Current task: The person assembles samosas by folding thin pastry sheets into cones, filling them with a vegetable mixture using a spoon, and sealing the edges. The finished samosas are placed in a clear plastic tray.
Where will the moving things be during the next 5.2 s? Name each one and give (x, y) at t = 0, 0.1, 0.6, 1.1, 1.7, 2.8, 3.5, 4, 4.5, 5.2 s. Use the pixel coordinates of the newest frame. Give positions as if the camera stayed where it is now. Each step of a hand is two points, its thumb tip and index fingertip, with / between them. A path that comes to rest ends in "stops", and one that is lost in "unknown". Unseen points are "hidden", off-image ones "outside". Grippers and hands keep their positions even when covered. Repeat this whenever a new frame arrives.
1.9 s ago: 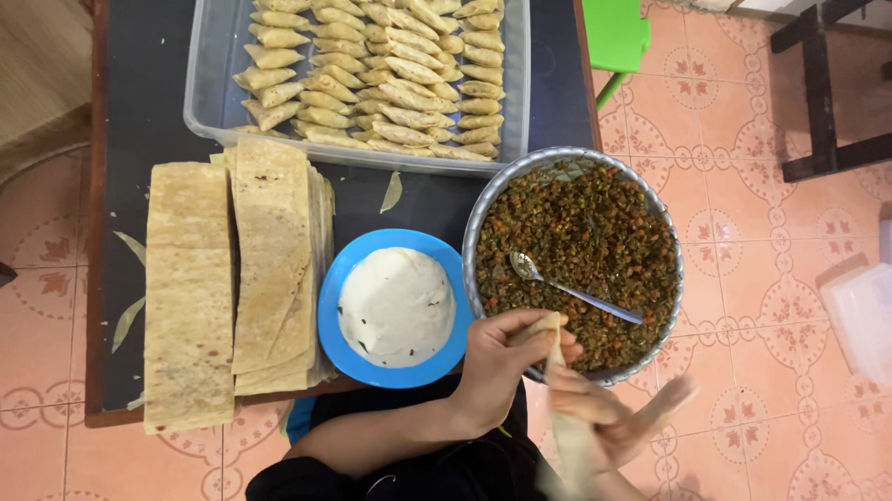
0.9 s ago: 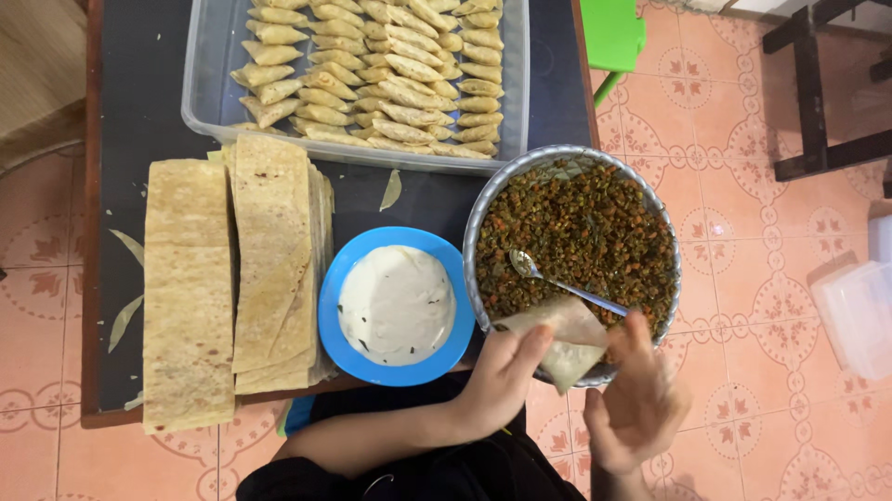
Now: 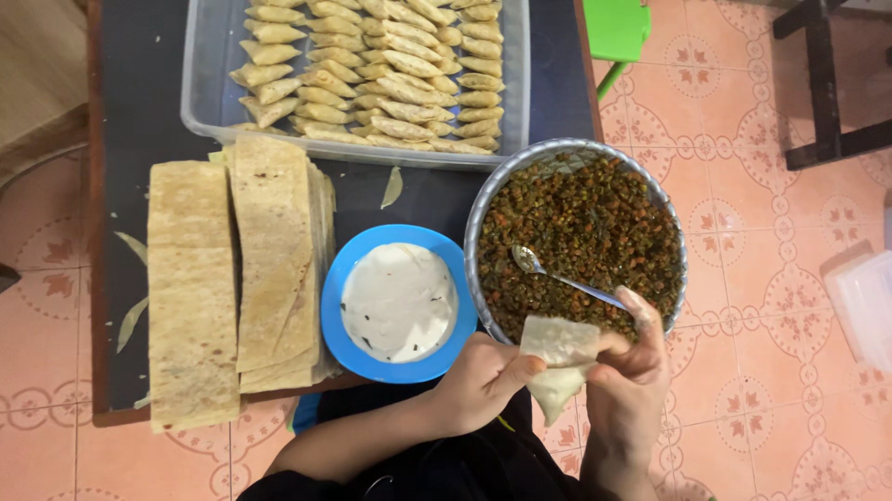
folded samosa pastry: (556, 362) (550, 354) (309, 331) (338, 363) (342, 360) (348, 356) (348, 366) (354, 131) (311, 80) hidden
left hand: (540, 362)/(539, 375) (528, 361)/(533, 359) (325, 356)/(316, 315) (342, 391)/(348, 332) (352, 384)/(345, 315) (345, 369)/(355, 338) (368, 392)/(339, 313) (254, 371)/(218, 333) (187, 386)/(150, 369) (144, 434)/(78, 402)
right hand: (589, 366)/(627, 293) (577, 363)/(627, 301) (423, 344)/(372, 322) (390, 335)/(346, 340) (388, 326)/(376, 273) (392, 362)/(429, 306) (365, 410)/(394, 360) (388, 124)/(406, 93) (311, 121)/(304, 90) (167, 420)/(119, 410)

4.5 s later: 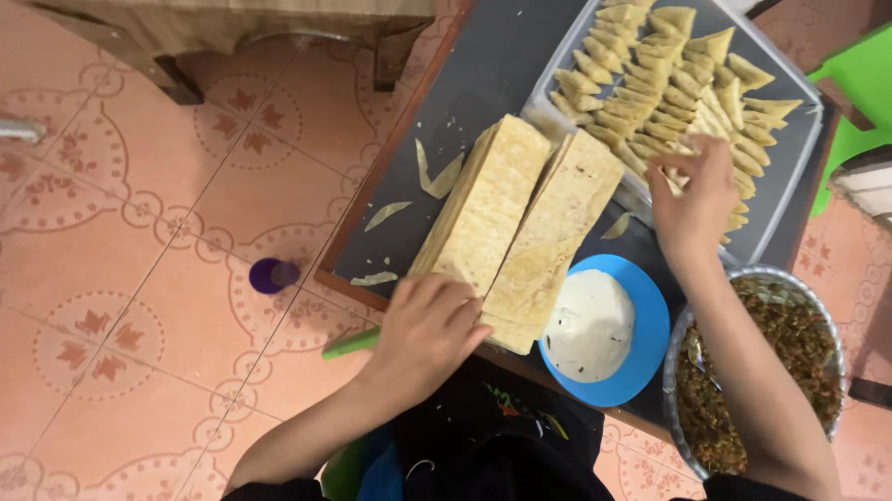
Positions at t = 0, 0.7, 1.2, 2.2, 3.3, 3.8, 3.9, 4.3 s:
thin pastry sheet for a samosa: (486, 209) (486, 209) (486, 209) (478, 230) (481, 232) (514, 334) (541, 392) (594, 408)
left hand: (485, 331)/(478, 303) (415, 346)/(408, 295) (414, 345)/(398, 289) (420, 348)/(397, 281) (421, 336)/(399, 274) (510, 408)/(531, 347) (536, 410)/(564, 377) (570, 419)/(592, 391)
right hand: (651, 171)/(687, 153) (436, 345)/(438, 321) (436, 340)/(425, 331) (443, 344)/(434, 301) (459, 320)/(464, 295) (545, 408)/(552, 384) (604, 397)/(629, 362) (649, 415)/(706, 366)

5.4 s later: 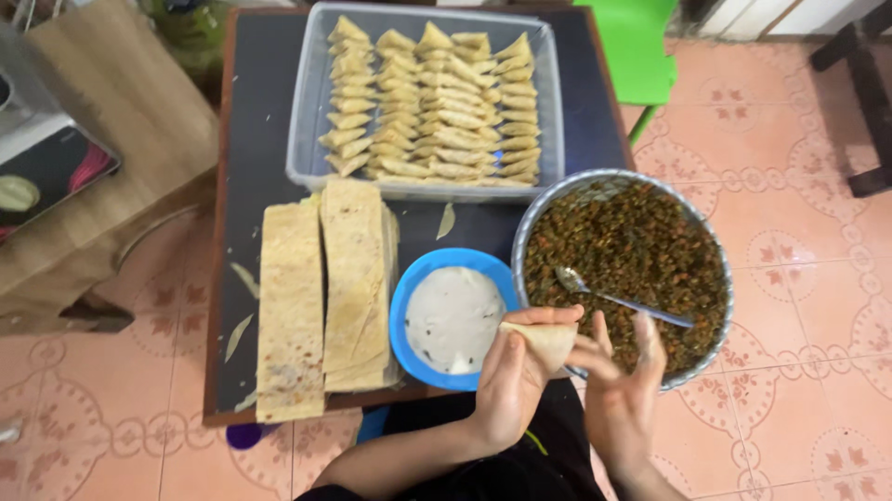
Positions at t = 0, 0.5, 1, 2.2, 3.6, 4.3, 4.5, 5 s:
thin pastry sheet for a samosa: (544, 345) (606, 361) (572, 371) (542, 279) (617, 304) (639, 328) (600, 355) (641, 310)
metal spoon: (617, 301) (617, 301) (614, 282) (648, 304) (628, 278) stops
left hand: (512, 336)/(553, 318) (599, 349)/(619, 341) (543, 392)/(568, 346) (532, 298)/(530, 265) (602, 335)/(608, 300) (608, 328)/(608, 300) (591, 314)/(609, 290) (606, 315)/(608, 283)
right hand: (601, 390)/(644, 325) (634, 355)/(688, 308) (661, 287)/(671, 250) (687, 304)/(704, 282) (678, 375)/(706, 302) (643, 389)/(661, 352) (593, 392)/(588, 358) (637, 324)/(715, 289)

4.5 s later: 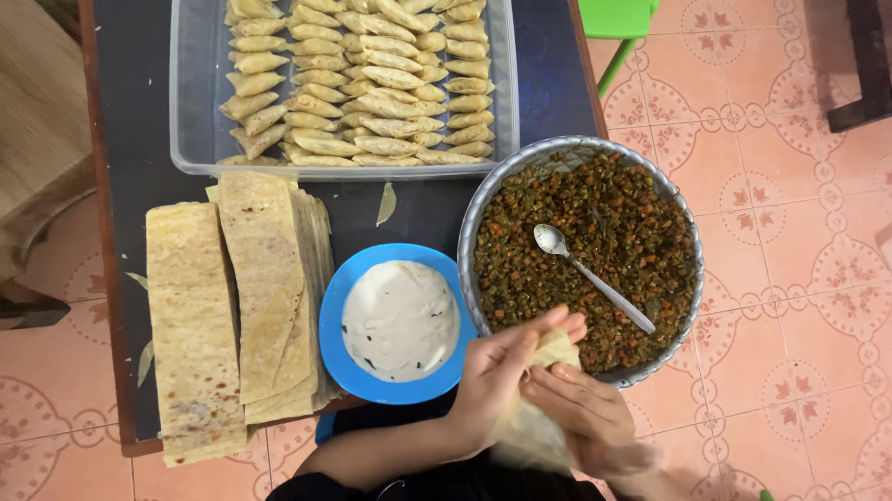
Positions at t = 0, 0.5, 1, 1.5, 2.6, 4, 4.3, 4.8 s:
thin pastry sheet for a samosa: (546, 383) (584, 351) (542, 330) (543, 363) (312, 362) (329, 409) (365, 426) (343, 387)
left hand: (534, 344)/(557, 311) (544, 357)/(546, 321) (542, 372)/(567, 338) (523, 386)/(548, 357) (318, 395)/(321, 346) (325, 409)/(277, 303) (328, 465)/(292, 347) (348, 377)/(364, 339)
right hand: (543, 413)/(536, 382) (583, 358)/(667, 336) (577, 385)/(646, 324) (568, 393)/(653, 330) (412, 344)/(364, 327) (395, 432)/(391, 449) (403, 411)/(422, 365) (385, 401)/(407, 379)

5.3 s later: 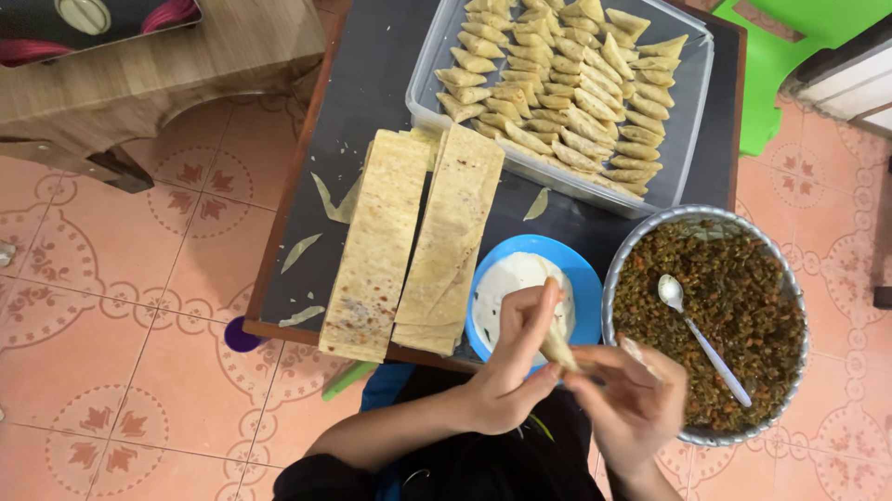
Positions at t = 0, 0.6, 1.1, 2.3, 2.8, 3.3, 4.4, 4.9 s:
thin pastry sheet for a samosa: (555, 341) (579, 109) hidden hidden hidden hidden hidden hidden
brown-spotted pastry sheet: (375, 245) (375, 245) (375, 245) (383, 245) (455, 394) (532, 396) (593, 414) (637, 398)
left hand: (558, 369)/(552, 287) (349, 345)/(342, 324) (322, 346)/(309, 323) (317, 349)/(284, 299) (429, 392)/(441, 362) (492, 407)/(499, 372) (577, 400)/(626, 387) (645, 386)/(680, 385)
right hand: (577, 381)/(633, 344) (561, 116)/(585, 88) (381, 312)/(379, 313) (396, 257)/(376, 247) (493, 396)/(460, 373) (582, 388)/(605, 348) (622, 411)/(686, 373) (634, 479)/(695, 438)

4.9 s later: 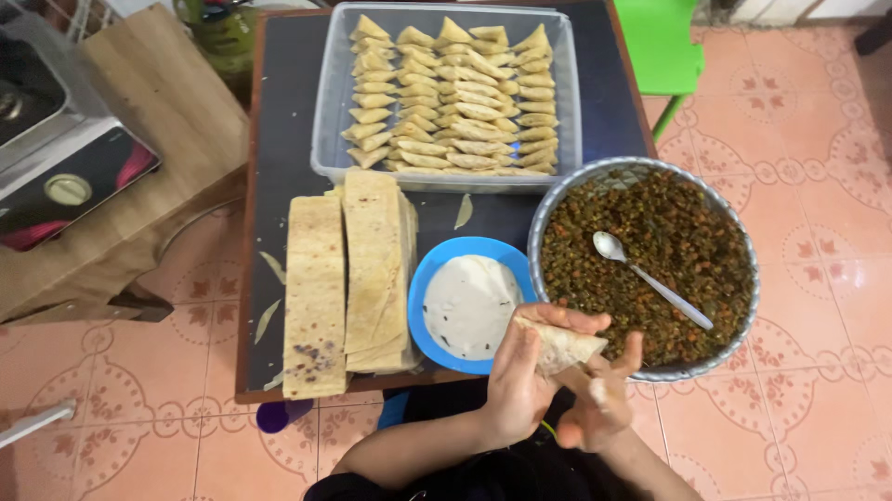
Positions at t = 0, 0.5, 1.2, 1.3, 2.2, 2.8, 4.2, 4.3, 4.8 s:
brown-spotted pastry sheet: (560, 348) (616, 380) (525, 270) (531, 269) (556, 261) (630, 266) (642, 280) (646, 289) (656, 291)
metal spoon: (647, 278) (647, 278) (633, 261) (622, 273) (658, 290) (716, 300) (656, 238) stops
left hand: (527, 331)/(561, 321) (585, 401)/(610, 334) (501, 299)/(491, 255) (507, 297)/(498, 254) (537, 280)/(532, 248) (601, 282)/(608, 257) (620, 309)/(626, 284) (626, 319)/(631, 292) (624, 312)/(625, 288)
right hand: (567, 422)/(601, 365) (648, 371)/(684, 326) (675, 260)/(669, 253) (660, 273)/(656, 267) (703, 292)/(711, 267) (747, 335)/(774, 347) (693, 348)/(717, 279) (672, 354)/(693, 296) (652, 325)/(686, 279)

